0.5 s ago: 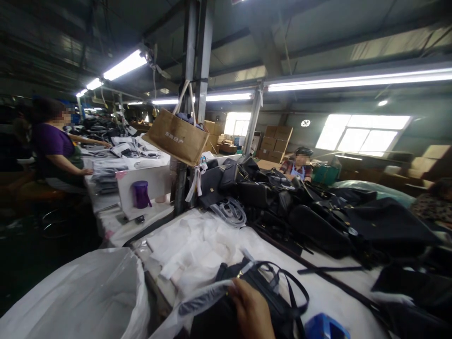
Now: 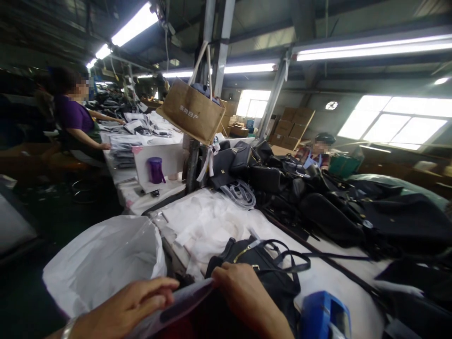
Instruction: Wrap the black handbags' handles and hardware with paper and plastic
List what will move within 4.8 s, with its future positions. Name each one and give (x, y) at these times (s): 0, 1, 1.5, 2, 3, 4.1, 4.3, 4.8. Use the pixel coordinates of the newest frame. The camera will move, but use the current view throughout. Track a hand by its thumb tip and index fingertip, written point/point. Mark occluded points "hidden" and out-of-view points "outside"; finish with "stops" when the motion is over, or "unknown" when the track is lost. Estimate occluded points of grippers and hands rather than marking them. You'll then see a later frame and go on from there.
black backpack with gold zipper: (258, 282) (258, 282) (258, 282) (233, 266) (233, 286) (233, 287) (237, 286) (244, 283)
plastic-wrapped black strap: (180, 301) (200, 295) (205, 278) (209, 263) (205, 256) (222, 248) (230, 249) (234, 243)
left hand: (164, 305)/(176, 289) (197, 285)/(195, 309) unknown
right hand: (224, 282)/(220, 289) (216, 304)/(216, 286) unknown

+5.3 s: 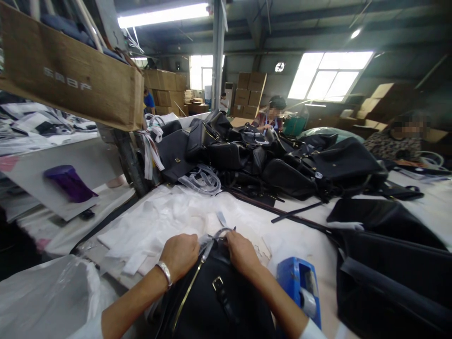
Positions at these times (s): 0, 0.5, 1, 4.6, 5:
plastic-wrapped black strap: (206, 249) (212, 241) (221, 244) hidden (212, 245)
left hand: (197, 240)/(193, 248) (207, 240)/(204, 247) (214, 243)/(212, 248) unknown

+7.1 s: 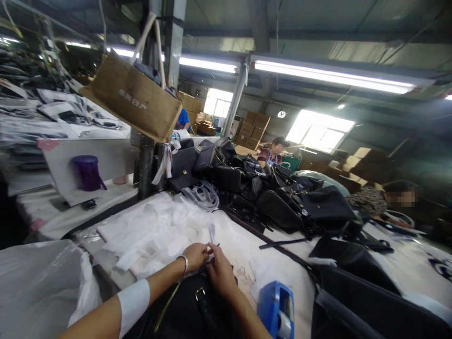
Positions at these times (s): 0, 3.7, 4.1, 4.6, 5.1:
black backpack with gold zipper: (191, 309) (198, 303) stops
plastic-wrapped black strap: (210, 256) (243, 228) (241, 228) stops
left hand: (213, 256)/(208, 258) (223, 236)/(219, 241) (225, 250)/(224, 256) (214, 256)/(218, 255) (208, 250)/(204, 255)

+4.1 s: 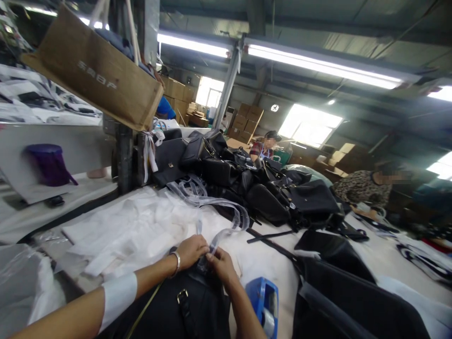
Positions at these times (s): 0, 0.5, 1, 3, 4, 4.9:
black backpack with gold zipper: (180, 306) (180, 306) (180, 306) (178, 305) (186, 289) (188, 303)
plastic-wrapped black strap: (227, 224) (228, 225) (227, 225) (225, 227) (220, 217) (230, 224)
left hand: (209, 248)/(208, 254) (197, 255)/(202, 253) (191, 248)/(186, 254) (179, 262)/(180, 264) (187, 264)/(188, 268) (198, 262)/(199, 265)
right hand: (207, 254)/(206, 253) (205, 246)/(206, 245) (214, 247)/(220, 240) (187, 251)/(190, 261) (196, 242)/(196, 246) (209, 238)/(215, 243)

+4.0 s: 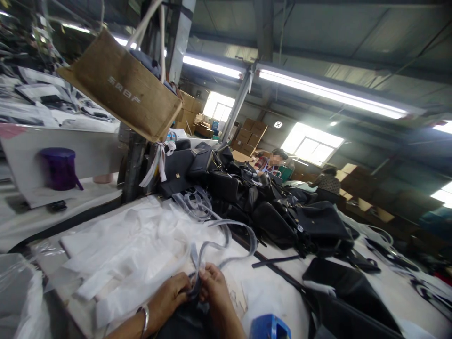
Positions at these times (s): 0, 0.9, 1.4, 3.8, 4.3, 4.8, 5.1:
black backpack with gold zipper: (185, 323) outside outside (199, 329) stops
plastic-wrapped black strap: (225, 235) (233, 245) (235, 250) (241, 260) stops
small white wrapping paper: hidden hidden hidden (266, 295) (266, 295) (275, 298) (284, 299)
left hand: (191, 293)/(191, 299) (201, 290)/(202, 293) (209, 287)/(207, 283) unknown
right hand: (202, 267)/(201, 271) (215, 261)/(221, 269) (205, 298)/(203, 281) outside (273, 290)/(275, 286) (281, 301)/(284, 299) (288, 309)/(285, 305)

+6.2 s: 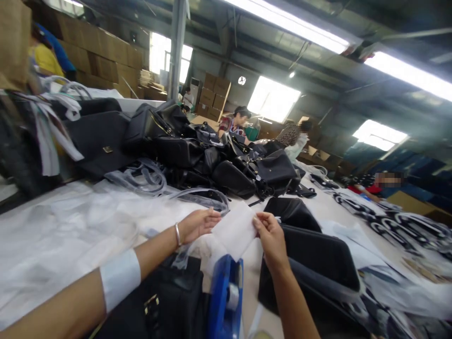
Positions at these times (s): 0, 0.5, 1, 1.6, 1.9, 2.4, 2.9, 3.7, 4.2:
black backpack with gold zipper: (155, 303) outside outside (137, 335) (139, 323) outside (134, 338) outside (135, 332)
small white wrapping paper: (235, 229) (84, 309) outside outside outside outside outside outside outside
left hand: (220, 215)/(226, 223) (119, 286)/(131, 277) (123, 307)/(140, 287) outside/(193, 327) outside/(201, 325) outside/(201, 304) outside/(206, 312) outside/(209, 309) outside/(210, 308)
right hand: (254, 219)/(253, 217) (165, 290)/(171, 281) (161, 332)/(164, 317) (186, 325)/(194, 292) (187, 320)/(201, 280) (200, 306)/(200, 291) (202, 310)/(204, 291) (205, 314)/(205, 299) (205, 307)/(205, 290)

